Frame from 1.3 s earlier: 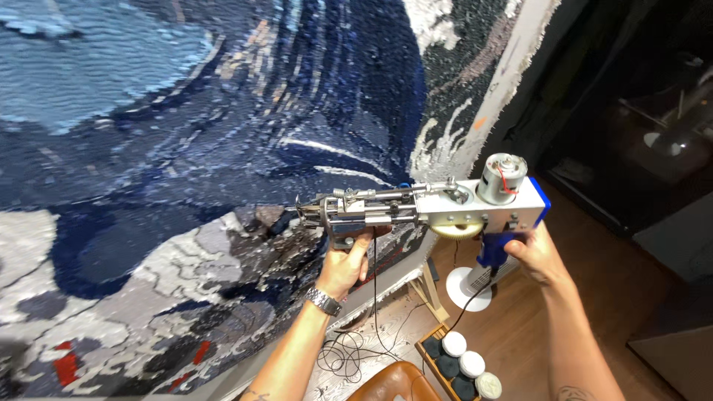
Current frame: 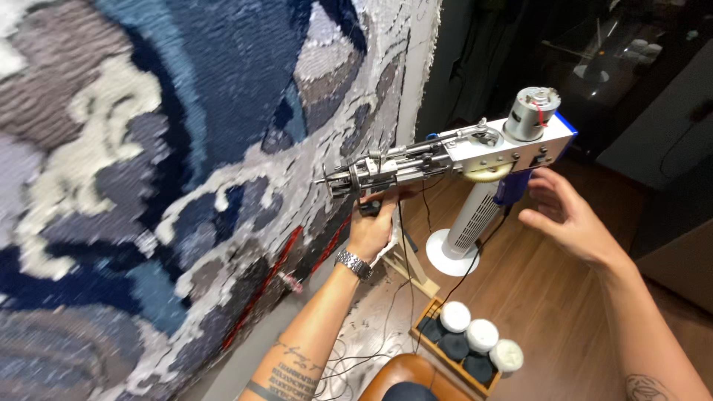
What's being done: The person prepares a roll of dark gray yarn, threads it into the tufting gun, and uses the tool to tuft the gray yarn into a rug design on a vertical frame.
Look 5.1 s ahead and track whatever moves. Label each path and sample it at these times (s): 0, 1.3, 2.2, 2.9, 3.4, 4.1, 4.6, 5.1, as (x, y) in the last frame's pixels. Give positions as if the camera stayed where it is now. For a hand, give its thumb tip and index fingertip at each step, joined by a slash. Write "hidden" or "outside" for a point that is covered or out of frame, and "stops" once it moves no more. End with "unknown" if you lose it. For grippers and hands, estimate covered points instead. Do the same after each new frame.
silver and blue tufting gun: (462, 156) (405, 245) outside outside outside outside outside hidden
tan leather chair: (410, 384) (492, 390) outside outside outside stops
left hand: (395, 187)/(412, 190) (352, 287)/(363, 282) outside outside outside outside outside unknown
right hand: (528, 214)/(534, 174) outside outside outside unknown

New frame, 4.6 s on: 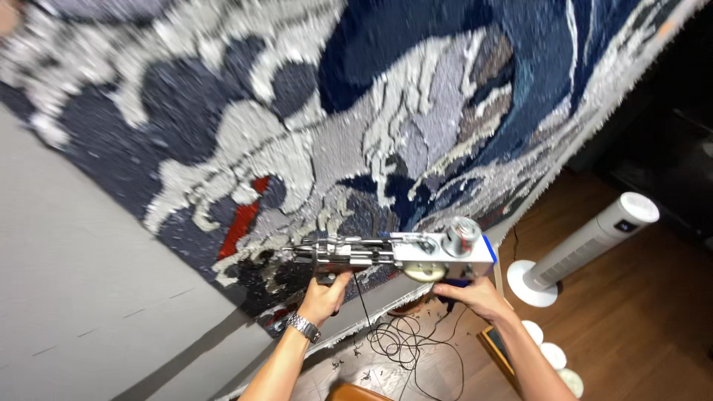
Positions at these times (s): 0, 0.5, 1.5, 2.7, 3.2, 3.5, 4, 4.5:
silver and blue tufting gun: (401, 252) (408, 187) (430, 161) (400, 166) (417, 188) (417, 216) (382, 283) (416, 289)
left hand: (349, 272)/(349, 296) (356, 206)/(338, 226) (369, 177)/(375, 185) (336, 183)/(351, 185) (346, 200)/(329, 216) (357, 228)/(359, 246) (339, 279)/(340, 288) (379, 297)/(375, 307)
right hand: (440, 286)/(445, 272) (448, 226)/(454, 227) (479, 212)/(483, 217) (446, 223)/(450, 231) (493, 242)/(477, 231) (476, 254)/(466, 259) (419, 321)/(436, 285) (491, 303)/(472, 282)

